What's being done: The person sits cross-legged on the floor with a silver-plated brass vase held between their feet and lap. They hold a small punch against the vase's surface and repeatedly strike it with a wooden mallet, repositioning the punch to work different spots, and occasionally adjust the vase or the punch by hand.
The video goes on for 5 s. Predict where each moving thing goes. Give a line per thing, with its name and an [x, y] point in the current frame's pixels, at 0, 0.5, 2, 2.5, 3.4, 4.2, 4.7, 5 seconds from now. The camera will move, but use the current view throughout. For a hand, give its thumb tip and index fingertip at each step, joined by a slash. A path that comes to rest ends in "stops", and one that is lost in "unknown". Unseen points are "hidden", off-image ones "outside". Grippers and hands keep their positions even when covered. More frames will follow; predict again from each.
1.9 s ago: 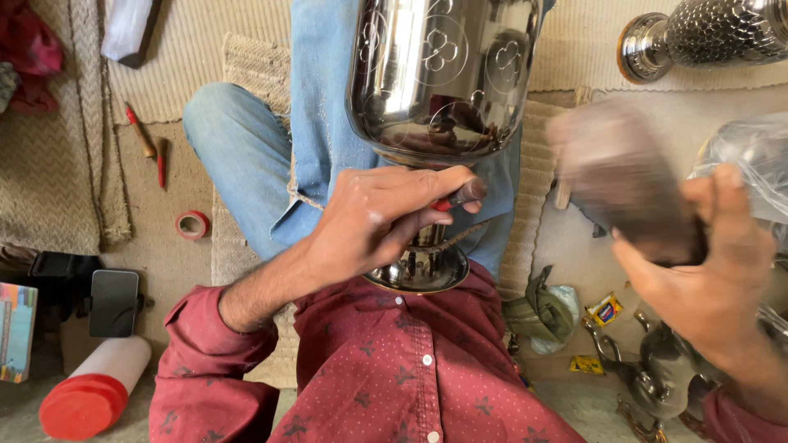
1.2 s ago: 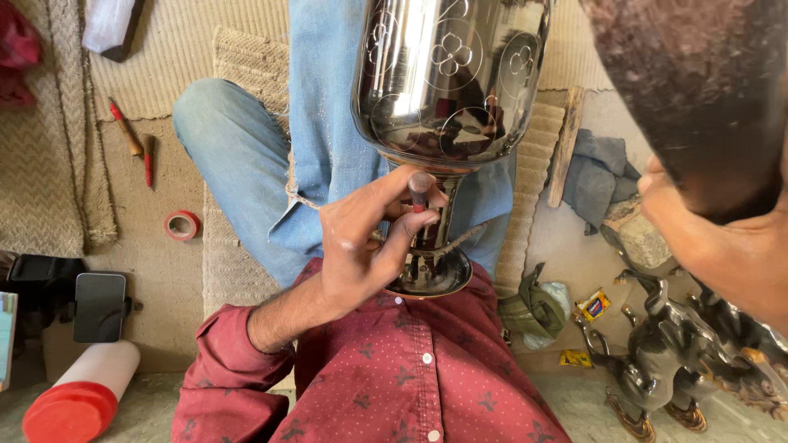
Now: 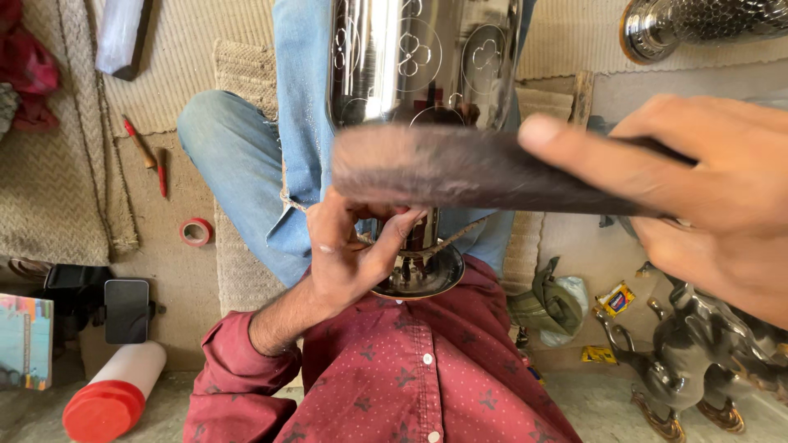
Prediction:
dark wooden mallet: [507, 170] [541, 130] [666, 322] [594, 255] [594, 251] [586, 135] [512, 100] [509, 87]
metal punch with red band: [396, 212] [411, 195] [469, 253] [480, 224] [488, 232] [426, 184] [390, 190] [387, 195]
left hand: [413, 210]/[383, 193] [422, 202]/[408, 167] [419, 250]/[508, 249] [434, 226]/[525, 220] [450, 226]/[529, 218] [421, 192]/[434, 150] [409, 191]/[371, 166] [414, 198]/[365, 174]
right hand: [647, 201]/[554, 133] [639, 200]/[589, 112] [569, 267]/[602, 272] [549, 264]/[622, 251] [579, 254]/[635, 256] [608, 201]/[633, 109] [647, 137]/[550, 69] [653, 136]/[549, 65]

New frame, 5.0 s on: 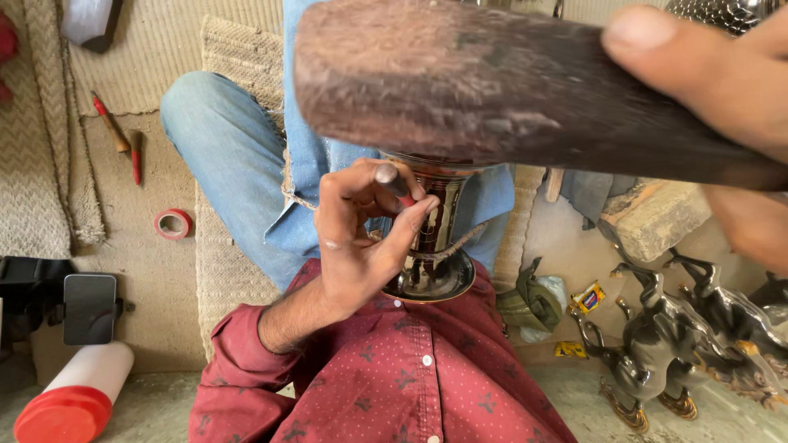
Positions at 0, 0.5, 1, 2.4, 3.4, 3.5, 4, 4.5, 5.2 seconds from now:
dark wooden mallet: [542, 96] [550, 130] [517, 185] [567, 185] [543, 172] [550, 160] [552, 134] [583, 147] [566, 208]
metal punch with red band: [404, 198] [404, 195] hidden [477, 196] [429, 201] [424, 199] [432, 201] [464, 200] [494, 210]
left hand: [429, 202]/[384, 176] [427, 202]/[380, 175] [401, 218]/[323, 180] [440, 207]/[501, 166] [438, 206]/[425, 166] [435, 206]/[417, 168] [437, 205]/[428, 172] [462, 208]/[482, 171] [474, 224]/[534, 185]
right hand: [677, 154]/[596, 79] [673, 173]/[593, 104] [655, 185]/[553, 148] [582, 225]/[611, 175] [596, 212]/[604, 175] [609, 206]/[618, 162] [624, 202]/[609, 139] [602, 199]/[596, 162] [555, 247]/[594, 206]

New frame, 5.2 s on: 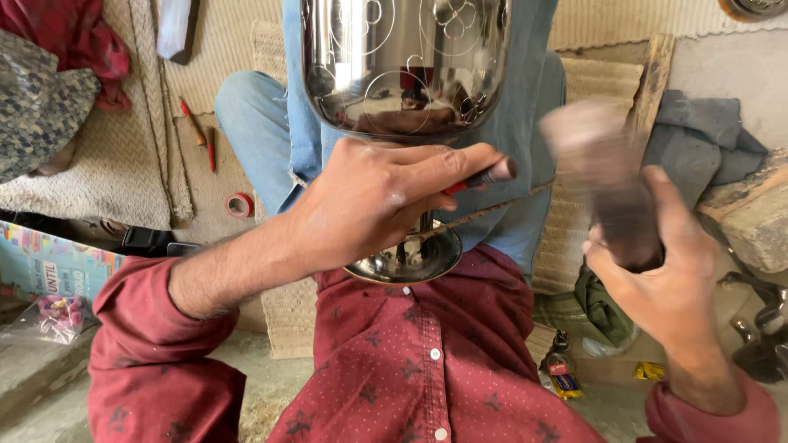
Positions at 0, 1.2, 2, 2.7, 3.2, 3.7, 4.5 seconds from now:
dark wooden mallet: [609, 187] [616, 252] [692, 327] [683, 210] [765, 403] [765, 417] [726, 415]
metal punch with red band: [462, 185] [493, 231] [487, 243] [408, 207] [411, 215] [420, 260] [423, 254]
left hand: [447, 202]/[503, 151] [450, 218]/[536, 217] [445, 227]/[524, 223] [408, 218]/[433, 176] [411, 230]/[445, 186] [391, 247]/[466, 269] [409, 254]/[480, 286]
right hand: [598, 238]/[645, 183] [556, 270]/[626, 251] [561, 278]/[655, 278] [514, 255]/[610, 209] [673, 334]/outside [620, 306]/[643, 319] [636, 302]/[681, 329]

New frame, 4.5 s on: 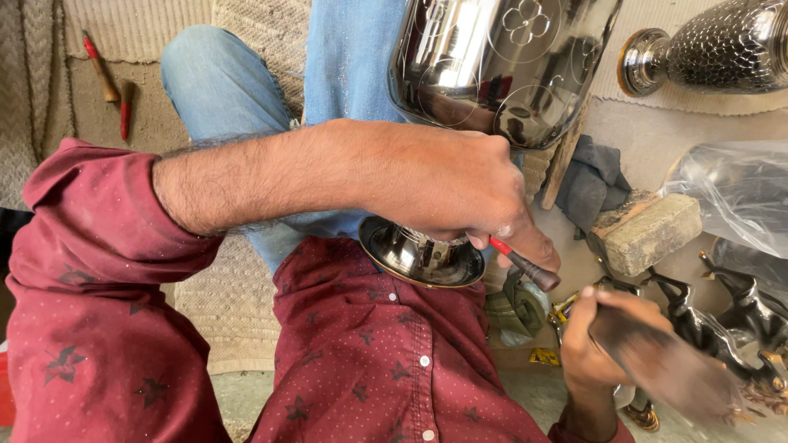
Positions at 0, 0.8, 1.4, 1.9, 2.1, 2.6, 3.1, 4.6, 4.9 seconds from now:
dark wooden mallet: [659, 363] [713, 178] [688, 87] [559, 141] [640, 98] [717, 266] [727, 285] [667, 138] [749, 183]
metal punch with red band: [506, 250] [496, 186] [442, 183] [419, 186] [384, 148] [625, 98] [633, 152] [585, 124] [611, 142]
left hand: [485, 250]/[571, 275] [470, 200]/[538, 155] [450, 189]/[449, 153] [439, 191]/[399, 156] [412, 157]/[360, 111] [607, 121]/[719, 35] [592, 177]/[725, 135] [558, 136]/[624, 94] [569, 168]/[689, 115]
right hand: [595, 291]/[632, 308] [647, 254]/[738, 183] [730, 145]/[626, 180] [675, 168]/[596, 84] [673, 217]/[766, 48] [592, 287]/[679, 232] [632, 271]/[772, 274] [698, 225]/outside [667, 241]/[781, 201]

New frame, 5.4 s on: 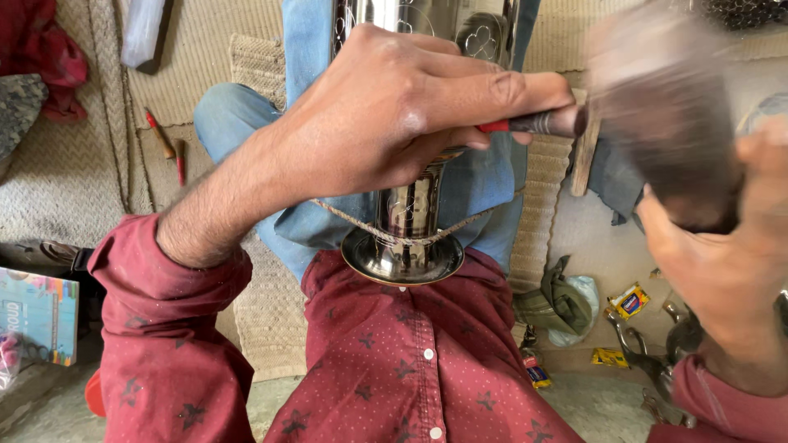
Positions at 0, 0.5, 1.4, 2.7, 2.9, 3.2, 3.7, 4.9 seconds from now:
dark wooden mallet: [671, 123] [715, 87] [515, 99] [687, 112] [720, 114] [655, 165] [670, 263] [608, 202]
metal punch with red band: [500, 124] [447, 108] hidden [458, 117] [476, 123] [523, 152] [504, 182] [529, 51]
left hand: [478, 139]/[554, 82] [436, 109]/[449, 70] [384, 136]/[266, 95] [434, 121]/[474, 75] [444, 124]/[501, 88] [453, 147]/[570, 118] [476, 187]/[582, 187] [507, 108]/outside
right hand: [654, 194]/[717, 157] [702, 154]/[702, 147] [638, 167]/[640, 161] [719, 145]/[720, 141] [686, 162]/[690, 158] [638, 216]/[700, 188] [564, 230]/[607, 234] [478, 228]/[565, 179]

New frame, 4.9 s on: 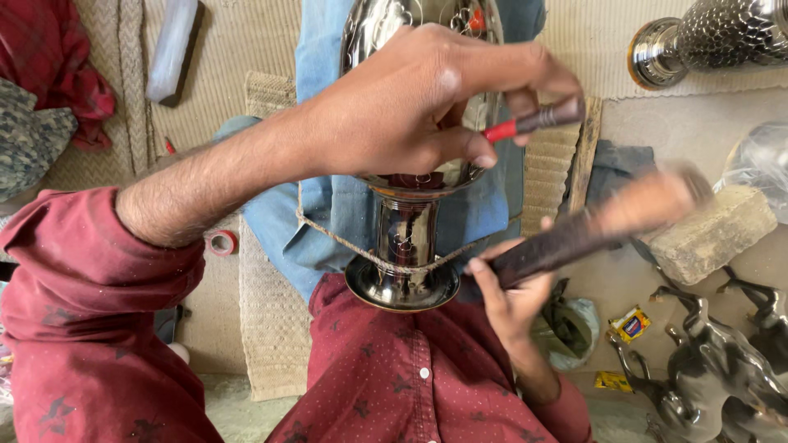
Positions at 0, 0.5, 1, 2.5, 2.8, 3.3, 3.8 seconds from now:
dark wooden mallet: [591, 234] [739, 321] [723, 195] [596, 61] [560, 35] [585, 27] [559, 26]
metal punch with red band: [507, 129] [533, 147] [531, 115] [385, 104] [382, 122] [376, 107] [401, 88]
left hand: [493, 168]/[573, 86] [492, 181]/[638, 143] [491, 154]/[634, 78] [405, 105]/[349, 57] [403, 143]/[331, 108] [411, 121]/[324, 89] [427, 94]/[363, 54]
right hand: [477, 255]/[553, 212] [682, 297]/outside [651, 223]/[719, 209] [712, 122]/[740, 62] [709, 118]/[735, 60] [710, 120]/[733, 75] [738, 117]/[751, 79]

